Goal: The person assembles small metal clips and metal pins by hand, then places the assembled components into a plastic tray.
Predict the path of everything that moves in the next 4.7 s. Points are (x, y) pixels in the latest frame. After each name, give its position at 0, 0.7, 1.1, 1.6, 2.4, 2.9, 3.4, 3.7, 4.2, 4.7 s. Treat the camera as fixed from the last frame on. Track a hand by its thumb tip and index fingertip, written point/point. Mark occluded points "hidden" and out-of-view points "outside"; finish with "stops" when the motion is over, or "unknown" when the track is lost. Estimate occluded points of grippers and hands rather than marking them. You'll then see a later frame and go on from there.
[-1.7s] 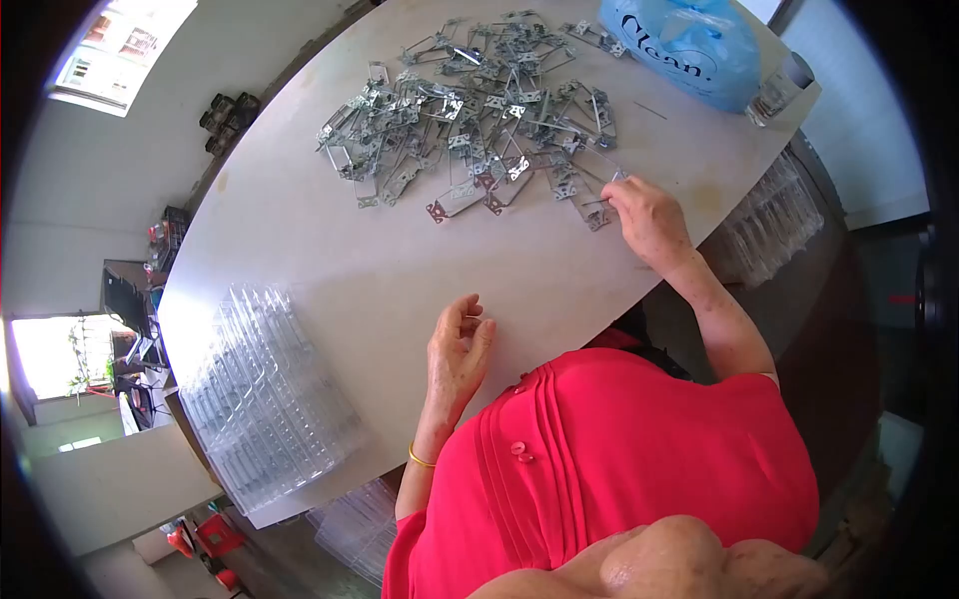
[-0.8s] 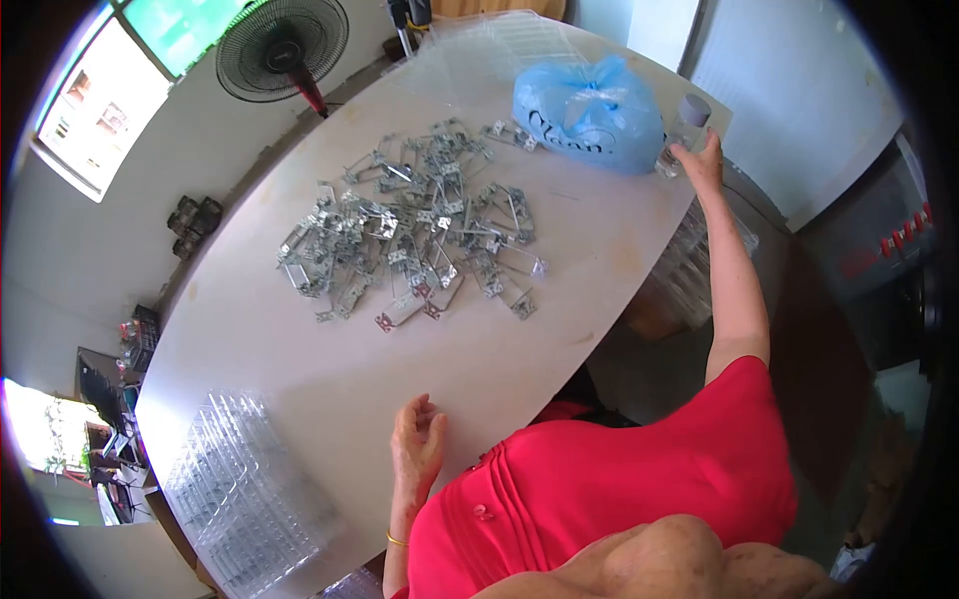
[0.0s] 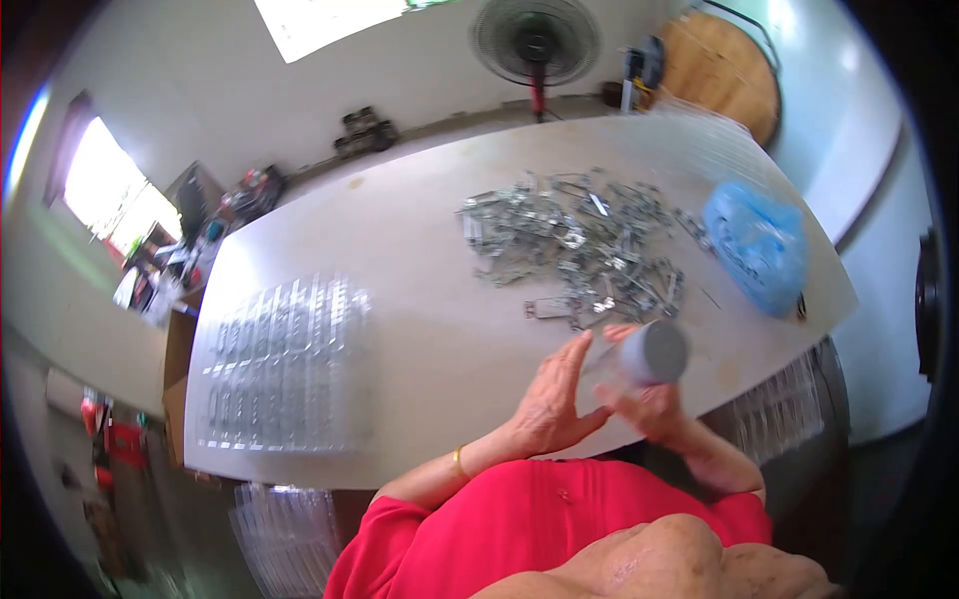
clear plastic bottle: (611, 368) (461, 425) (429, 448) (442, 492) (402, 479) (386, 490) (390, 471) (394, 466) (415, 475) (526, 381)
grey bottle cap: (656, 352) (449, 411) (557, 397) (605, 414) (611, 407) hidden hidden hidden (615, 404) (618, 350)
left hand: (607, 405)/(588, 335) (493, 444)/(487, 390) (465, 430)/(427, 380) (481, 421)/(433, 386) (437, 335)/(319, 343) (423, 323)/(249, 338) (425, 314)/(259, 318) (422, 312)/(261, 313) (432, 348)/(283, 328) (527, 427)/(517, 379)
right hand: (605, 390)/(621, 337) (474, 418)/(477, 364) (595, 368)/(582, 351) (608, 393)/(594, 378) (598, 385)/(587, 373) (595, 378)/(582, 372) (594, 378)/(583, 371) (589, 363)/(580, 361) (606, 379)/(595, 365) (656, 347)/(642, 302)

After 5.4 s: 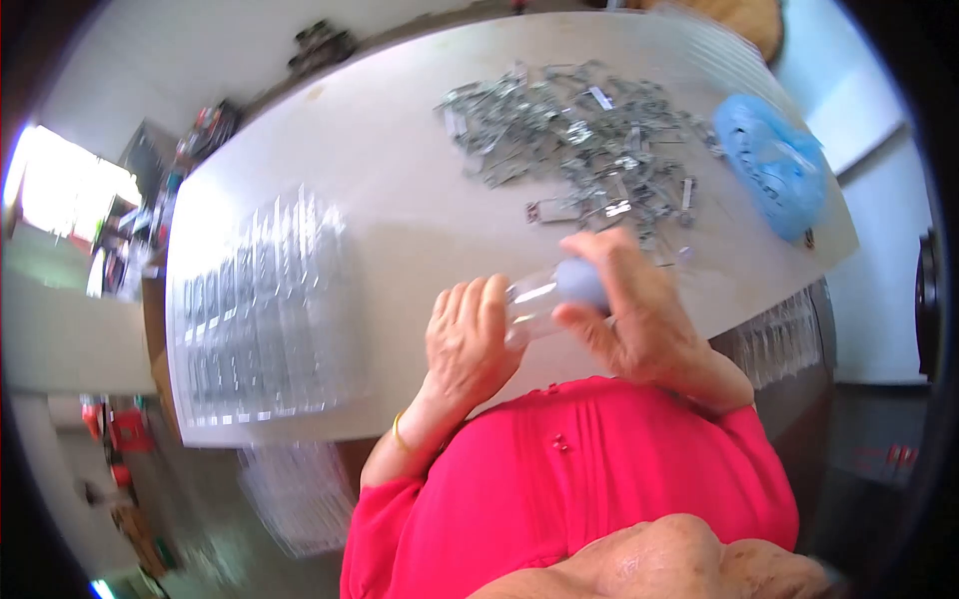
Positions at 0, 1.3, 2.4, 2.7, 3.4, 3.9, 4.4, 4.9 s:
clear plastic bottle: (533, 304) (814, 255) (818, 241) stops
grey bottle cap: (583, 288) (846, 248) (846, 226) stops
left hand: (524, 319)/(512, 281) (531, 329)/(517, 271) (447, 503)/(430, 514) (424, 570)/(424, 536) (453, 322)/(435, 280) (479, 351)/(470, 333) (472, 345)/(467, 335) (470, 351)/(468, 342)
right hand: (573, 293)/(587, 223) (823, 241)/(833, 244) (803, 253)/(808, 249) (723, 253)/(724, 245) (700, 255)/(700, 248) (575, 159)/(575, 154) (539, 122)/(531, 120) (538, 129)/(531, 129)

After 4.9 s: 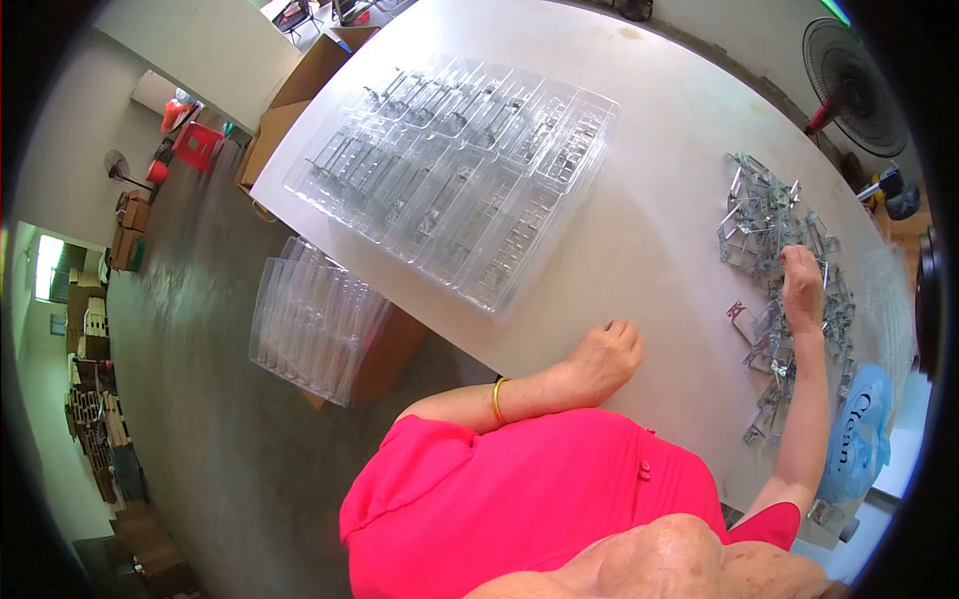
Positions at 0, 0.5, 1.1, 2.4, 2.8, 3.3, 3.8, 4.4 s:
rectangular metal clip: hidden (700, 319) (687, 365) (680, 378) (676, 371) (672, 373) (666, 364) (661, 368)
short metal pin: (759, 431) (759, 431) (759, 431) (762, 432) (772, 431) (697, 402) (705, 382) (669, 375)
left hand: (612, 363)/(620, 357) (670, 354)/(675, 344) (672, 358)/(679, 368) (673, 367)/(672, 381) (669, 353)/(668, 370) (666, 358)/(675, 368) (663, 349)/(679, 360) (663, 344)/(674, 368)
right hand: (792, 261)/(789, 257) (718, 350)/(718, 339) (698, 403)/(697, 394) (772, 447)/(778, 440) (775, 444)/(779, 439) (712, 422)/(713, 415) (717, 401)/(720, 400) (672, 387)/(682, 388)

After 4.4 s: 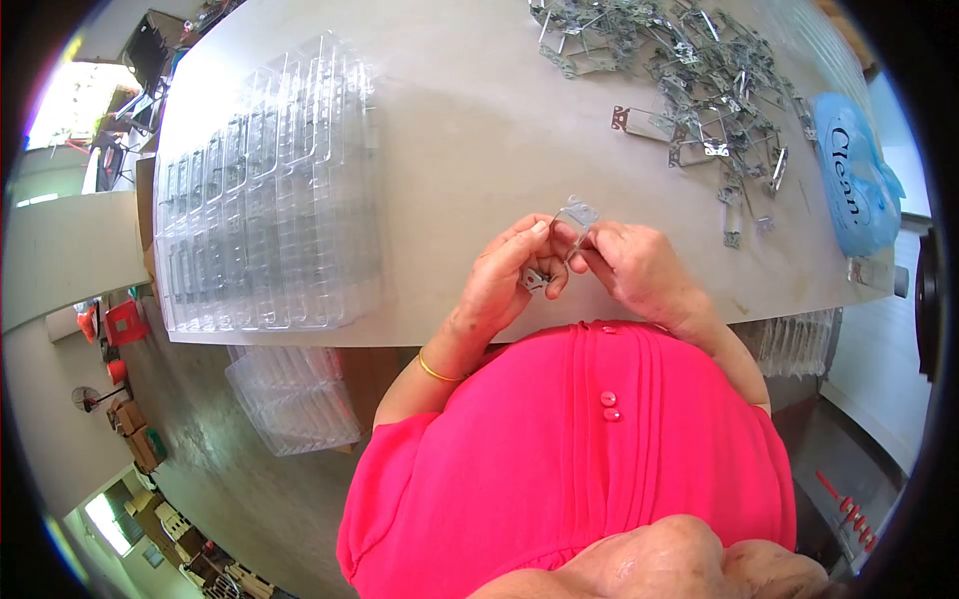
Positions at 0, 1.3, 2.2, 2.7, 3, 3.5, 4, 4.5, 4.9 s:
rectangular metal clip: (559, 244) (579, 234) (601, 240) (587, 216) (599, 222) (606, 243) (590, 219) stops
short metal pin: (586, 237) (593, 210) (655, 185) (643, 202) (635, 212) (652, 250) (653, 234) (654, 217) (645, 223)
left hand: (537, 220)/(572, 236) (570, 250)/(576, 227) (589, 242)/(598, 238) (571, 219)/(588, 220) (572, 240)/(584, 223) (578, 257)/(589, 240) (570, 222)/(589, 227) (581, 226)/(592, 221) (578, 230)/(581, 224)
right hand: (591, 253)/(602, 247) (611, 228)/(614, 213) (656, 165)/(647, 176) (639, 219)/(646, 208) (628, 217)/(621, 195) (650, 229)/(611, 225) (673, 191)/(665, 197) (639, 224)/(646, 216) (633, 236)/(644, 226)

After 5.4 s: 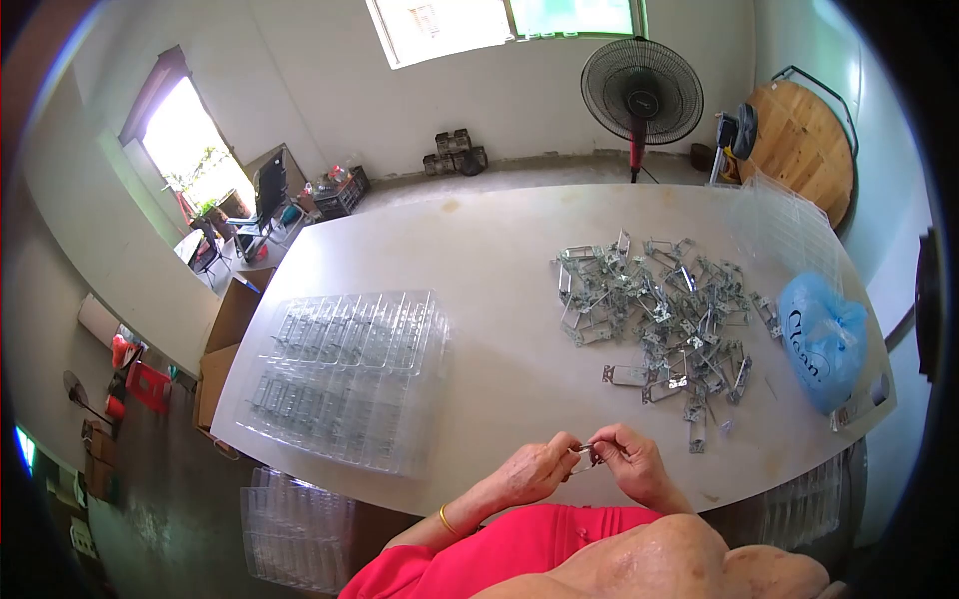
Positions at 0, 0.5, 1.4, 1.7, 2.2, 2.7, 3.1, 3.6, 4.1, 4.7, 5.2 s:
rectangular metal clip: (581, 457) (572, 413) (555, 427) (560, 437) (565, 441) (572, 443) (581, 460) (565, 443) (572, 444) (585, 462) (571, 451)
short metal pin: (586, 446) (616, 424) (584, 413) (581, 407) (579, 412) (580, 415) (587, 411) (589, 408) (582, 416) (583, 439) (594, 426)
left hand: (576, 457)/(574, 450) (568, 440)/(573, 396) (544, 419)/(569, 417) (549, 422)/(576, 434) (560, 432)/(576, 442) (572, 451)/(572, 444) (577, 468)/(576, 453) (553, 428)/(580, 446) (571, 454)/(575, 448) (579, 475)/(576, 462) (572, 457)/(567, 456)
right hand: (603, 445)/(600, 440) (629, 411)/(624, 411) (600, 429)/(599, 428) (596, 427)/(595, 430) (593, 431)/(593, 435) (588, 434)/(584, 433) (596, 425)/(596, 430) (604, 425)/(611, 417) (596, 427)/(598, 436) (592, 439)/(590, 448) (601, 427)/(598, 430)

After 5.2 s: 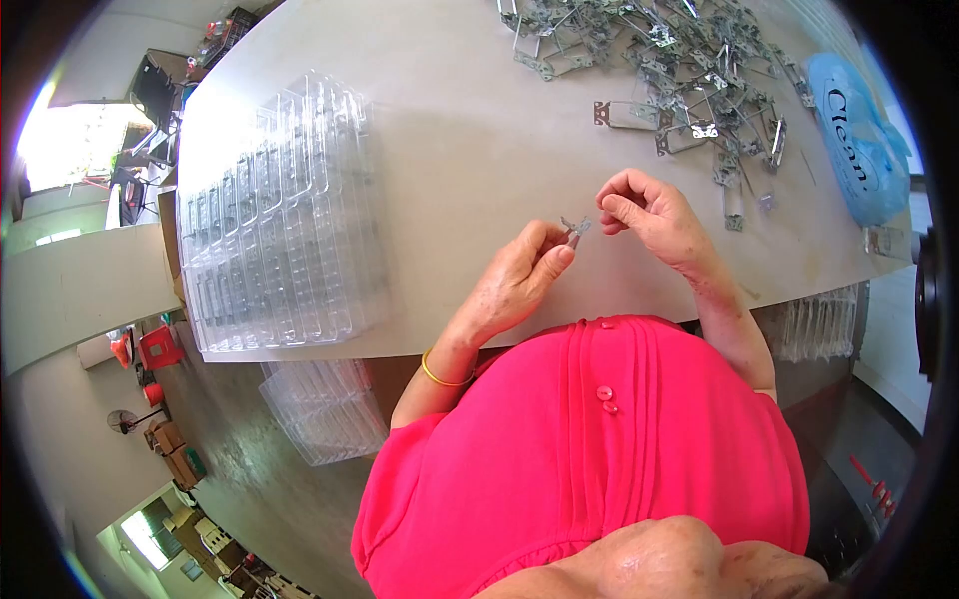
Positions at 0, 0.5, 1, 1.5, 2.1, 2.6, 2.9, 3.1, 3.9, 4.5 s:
rectangular metal clip: (571, 238) (482, 208) (405, 228) (392, 245) (455, 240) (484, 236) (518, 234) (530, 240) (552, 245) (529, 235)
short metal pin: (601, 208) (517, 206) (405, 192) (454, 205) (514, 222) (500, 216) (506, 225) (518, 231) (581, 235) (600, 266)
left hand: (575, 251)/(566, 243) (488, 200)/(504, 202) (392, 225)/(417, 213) (366, 243)/(406, 224) (432, 231)/(475, 228) (469, 226)/(503, 227) (517, 246)/(526, 238) (531, 257)/(528, 238) (545, 260)/(545, 223) (565, 262)/(555, 251)
right hand: (608, 197)/(603, 202) (545, 234)/(518, 210) (474, 215)/(453, 199) (451, 203)/(447, 200) (547, 207)/(546, 201) (537, 215)/(543, 213) (545, 220)/(544, 215) (556, 230)/(544, 205) (589, 238)/(591, 235) (614, 264)/(613, 263)

